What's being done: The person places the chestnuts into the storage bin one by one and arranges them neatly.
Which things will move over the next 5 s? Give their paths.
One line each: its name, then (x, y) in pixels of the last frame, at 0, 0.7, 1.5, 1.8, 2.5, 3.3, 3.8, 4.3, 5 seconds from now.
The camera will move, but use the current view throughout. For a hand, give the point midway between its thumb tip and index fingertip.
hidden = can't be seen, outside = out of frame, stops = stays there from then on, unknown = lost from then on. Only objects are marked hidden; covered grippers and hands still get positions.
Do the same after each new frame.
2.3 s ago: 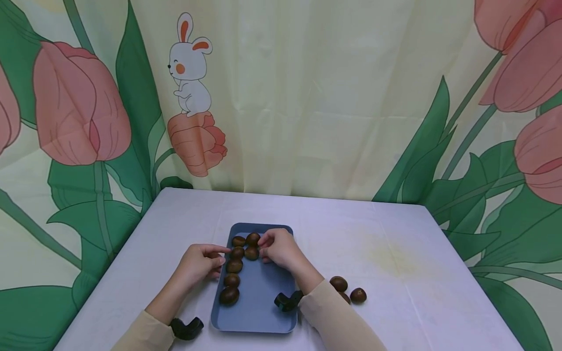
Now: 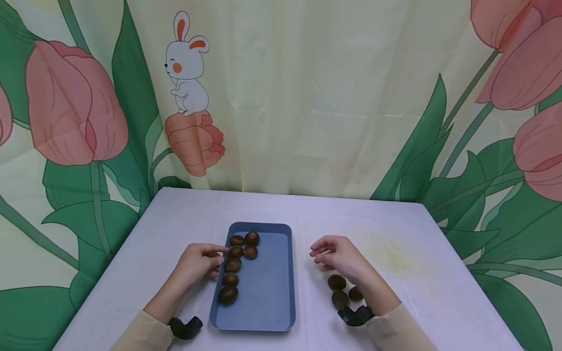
brown chestnut: (336, 282) (336, 282) (334, 282) (335, 281) (331, 275) (321, 265) (313, 260) (304, 254) (289, 246)
right hand: (316, 254) (333, 264) (338, 279) (339, 282) (335, 274) (326, 266) (317, 261) (307, 254) (293, 246)

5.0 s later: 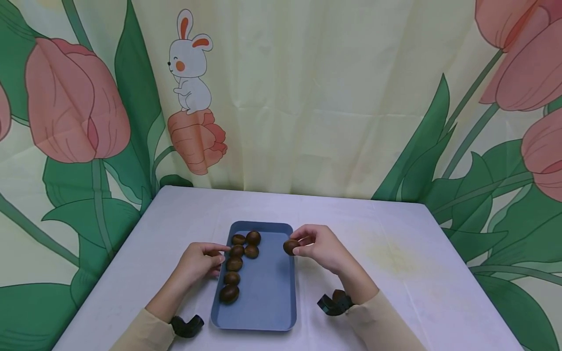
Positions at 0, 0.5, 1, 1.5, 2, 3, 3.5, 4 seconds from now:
brown chestnut: (291, 247) (280, 243) (265, 248) (258, 256) (255, 263) stops
right hand: (294, 247) (282, 244) (267, 248) (259, 257) (257, 263) (255, 263) (262, 258) (270, 256)

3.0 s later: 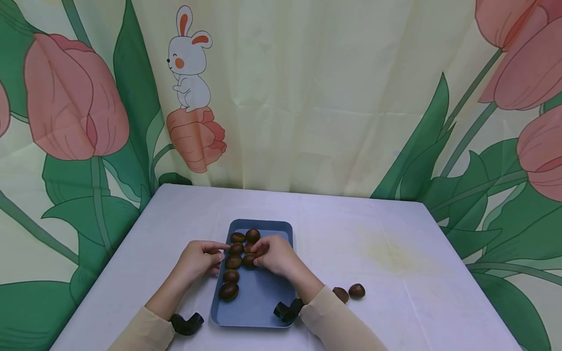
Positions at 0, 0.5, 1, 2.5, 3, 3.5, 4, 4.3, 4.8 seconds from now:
right hand: (255, 260) (262, 256) (270, 254) (325, 268) (337, 276) (350, 275) (356, 284) (356, 287) (357, 291)

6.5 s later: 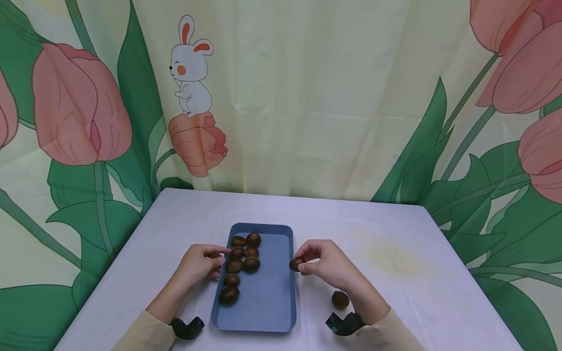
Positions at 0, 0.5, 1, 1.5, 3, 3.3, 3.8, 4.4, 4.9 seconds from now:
brown chestnut: (296, 264) (275, 265) (261, 268) (255, 272) (251, 280) stops
right hand: (300, 265) (278, 266) (263, 268) (257, 272) (259, 280) (256, 280) (257, 279) (270, 274) (292, 272)

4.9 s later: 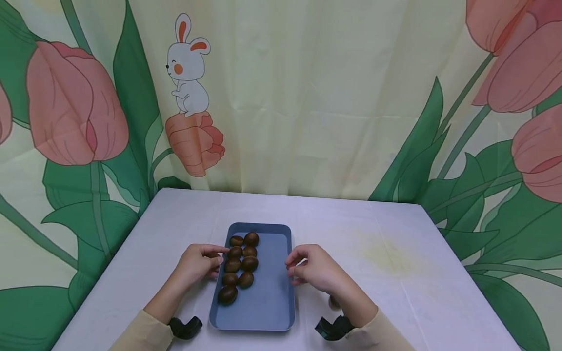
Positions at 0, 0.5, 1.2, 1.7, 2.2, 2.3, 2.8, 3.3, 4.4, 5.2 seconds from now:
brown chestnut: (335, 302) (335, 302) (335, 302) (335, 302) (337, 300) (337, 300) (334, 301) (329, 291) (294, 280) (264, 285)
right hand: (291, 270) (314, 273) (335, 283) (340, 297) (339, 302) (339, 302) (338, 301) (333, 293) (297, 280) (267, 285)

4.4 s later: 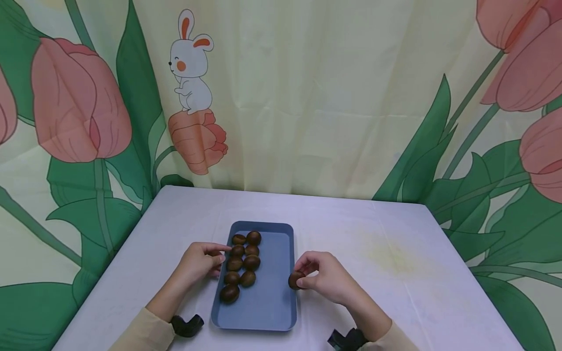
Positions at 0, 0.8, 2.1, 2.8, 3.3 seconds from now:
brown chestnut: (296, 280) (266, 284) (247, 293) stops
right hand: (299, 280) (269, 284) (254, 294) (261, 282) (269, 270)

